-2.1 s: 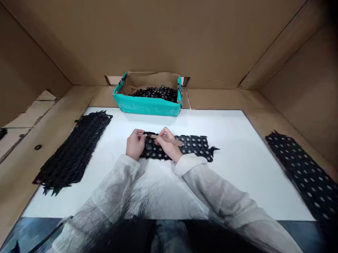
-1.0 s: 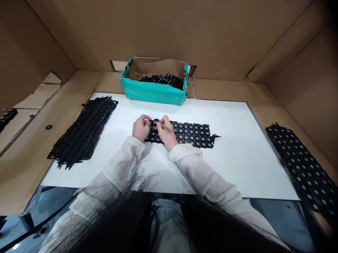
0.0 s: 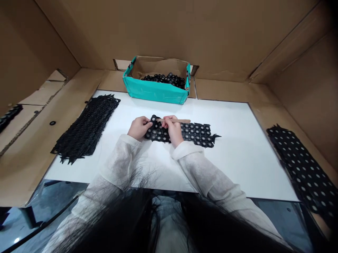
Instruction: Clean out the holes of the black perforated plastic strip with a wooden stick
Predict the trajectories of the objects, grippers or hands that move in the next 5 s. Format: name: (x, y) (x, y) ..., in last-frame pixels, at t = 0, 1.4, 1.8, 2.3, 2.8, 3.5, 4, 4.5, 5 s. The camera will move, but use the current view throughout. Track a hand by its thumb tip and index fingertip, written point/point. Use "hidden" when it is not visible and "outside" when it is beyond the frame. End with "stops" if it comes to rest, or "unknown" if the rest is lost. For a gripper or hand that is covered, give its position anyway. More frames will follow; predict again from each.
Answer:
wooden stick: (174, 121) (169, 122) (165, 123) (169, 120) (174, 120) (169, 123) (172, 122) (170, 126) (170, 130)
left hand: (152, 123)/(151, 124) (150, 124)/(149, 123) (149, 123)/(150, 122) (150, 129)/(150, 124) (149, 132)/(147, 130) (151, 128)/(148, 127) (152, 126)/(150, 127) (150, 131)/(147, 131) (150, 134)/(146, 136)
right hand: (165, 117)/(165, 119) (162, 119)/(162, 123) (157, 122)/(157, 125) (161, 117)/(159, 121) (163, 120)/(165, 123) (158, 124)/(164, 125) (165, 121)/(169, 121) (160, 124)/(161, 127) (157, 131)/(162, 131)

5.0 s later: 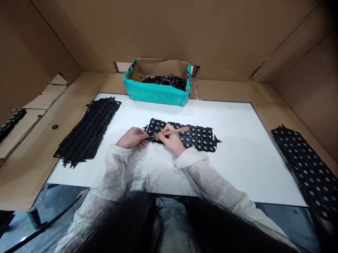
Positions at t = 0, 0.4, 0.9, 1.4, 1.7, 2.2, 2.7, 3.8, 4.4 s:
wooden stick: (172, 132) (170, 133) (173, 126) (174, 128) (176, 127) (172, 130) (195, 122) (178, 130) (174, 133)
left hand: (151, 136)/(147, 138) (149, 135)/(148, 135) (149, 134)/(147, 134) (155, 137)/(151, 142) (154, 137)/(151, 139) (154, 136)/(152, 138) (154, 134)/(149, 134) (155, 129)/(148, 132) (154, 130)/(150, 131)
right hand: (158, 133)/(163, 134) (157, 133)/(163, 134) (162, 127)/(167, 128) (165, 128)/(167, 129) (166, 130)/(170, 129) (162, 131)/(166, 131) (183, 118)/(187, 121) (168, 127)/(170, 129) (167, 131)/(169, 133)

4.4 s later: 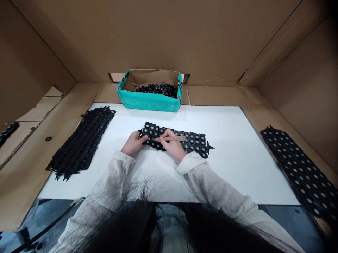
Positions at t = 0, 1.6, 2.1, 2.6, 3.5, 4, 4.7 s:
wooden stick: (168, 138) (182, 143) (182, 143) (182, 143) (180, 128) (174, 137) (172, 139)

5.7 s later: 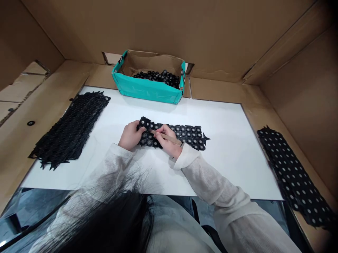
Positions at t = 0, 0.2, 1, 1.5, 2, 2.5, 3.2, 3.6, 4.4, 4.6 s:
wooden stick: (166, 137) (163, 136) (171, 130) (167, 133) (164, 134) (160, 134) (174, 131) (174, 137) (176, 140) (175, 142)
left hand: (144, 127)/(142, 130) (145, 128)/(143, 131) (146, 125)/(143, 125) (146, 125)/(145, 124) (146, 125)/(146, 123) (145, 126)/(146, 123) (145, 124)/(145, 122) (152, 134)/(151, 132) (148, 137)/(147, 139) (153, 140)/(149, 141)
right hand: (157, 132)/(158, 133) (155, 132)/(155, 133) (159, 123)/(160, 124) (155, 127)/(159, 129) (154, 128)/(157, 131) (152, 127)/(154, 129) (170, 121)/(162, 127) (160, 133)/(163, 133) (160, 138)/(163, 139) (159, 139)/(162, 141)

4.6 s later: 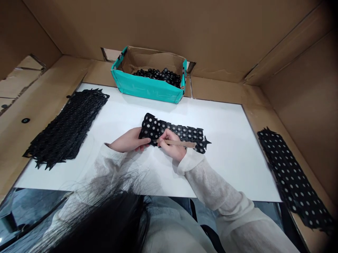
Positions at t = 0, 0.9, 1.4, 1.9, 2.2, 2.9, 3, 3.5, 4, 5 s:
wooden stick: (175, 143) (177, 137) (174, 142) (173, 142) (166, 145) (175, 139) (174, 141) (171, 143) (169, 141) (172, 133)
left hand: (152, 140)/(149, 141) (153, 137)/(149, 139) (152, 132)/(148, 134) (152, 132)/(148, 134) (153, 133)/(149, 135) (149, 128)/(147, 129) (151, 127)/(146, 129) (148, 128)/(146, 130) (148, 128)/(149, 128) (151, 137)/(151, 131)
right hand: (159, 139)/(162, 141) (165, 132)/(167, 135) (161, 133)/(162, 137) (160, 134)/(162, 137) (156, 136)/(157, 137) (162, 128)/(164, 131) (162, 129)/(164, 131) (159, 132)/(162, 132) (158, 133)/(161, 135) (160, 127)/(164, 127)

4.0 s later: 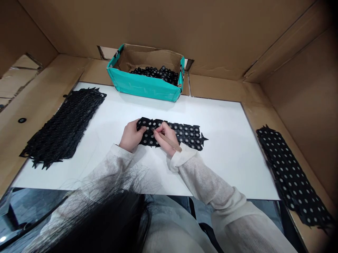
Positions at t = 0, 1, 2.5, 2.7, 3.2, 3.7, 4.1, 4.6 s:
black perforated plastic strip: (170, 135) (168, 139) (172, 147) (172, 148) (171, 147) stops
wooden stick: (167, 140) (170, 131) (176, 144) (176, 146) (176, 140) (184, 147) (182, 148) (181, 148)
left hand: (146, 127)/(146, 126) (149, 136)/(149, 130) (152, 135)/(153, 133) (152, 134)/(154, 132) (152, 134)/(154, 131) (153, 134)/(153, 132) (155, 133)/(157, 132) (152, 133)/(154, 133)
right hand: (155, 132)/(158, 134) (157, 126)/(162, 126) (162, 136)/(166, 139) (161, 136)/(166, 140) (160, 133)/(165, 137) (169, 137)/(173, 138) (169, 139)/(172, 140) (169, 140)/(171, 141)

